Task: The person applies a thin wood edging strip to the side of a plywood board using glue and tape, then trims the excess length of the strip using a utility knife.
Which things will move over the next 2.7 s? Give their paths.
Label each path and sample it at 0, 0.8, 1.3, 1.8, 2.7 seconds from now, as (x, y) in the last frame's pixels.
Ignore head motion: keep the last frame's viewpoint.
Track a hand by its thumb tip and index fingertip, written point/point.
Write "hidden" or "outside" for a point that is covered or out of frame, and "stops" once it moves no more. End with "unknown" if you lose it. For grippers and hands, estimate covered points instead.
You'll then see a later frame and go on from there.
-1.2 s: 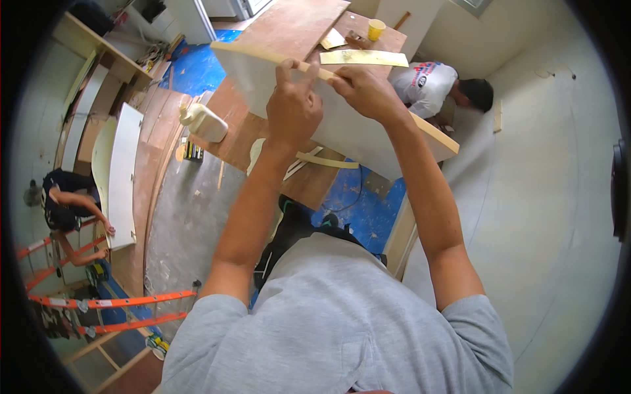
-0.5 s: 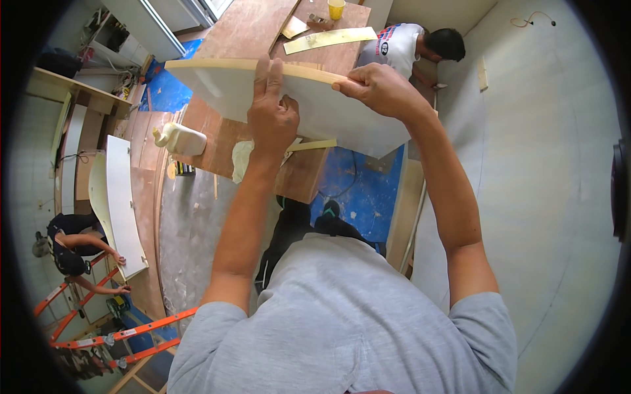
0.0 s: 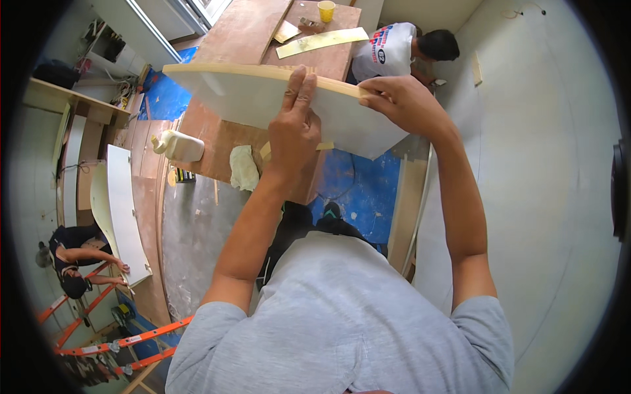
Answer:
white plywood board with wood edging: (298, 108) (307, 108) (319, 108) (322, 107) (293, 100)
left hand: (305, 110)/(315, 75) (370, 134)/(387, 98) (359, 126)/(378, 91) (357, 124)/(379, 91) (330, 101)/(360, 76)
right hand: (365, 104)/(365, 87) (392, 121)/(393, 100) (387, 105)/(403, 103) (411, 106)/(406, 101) (402, 86)/(406, 93)

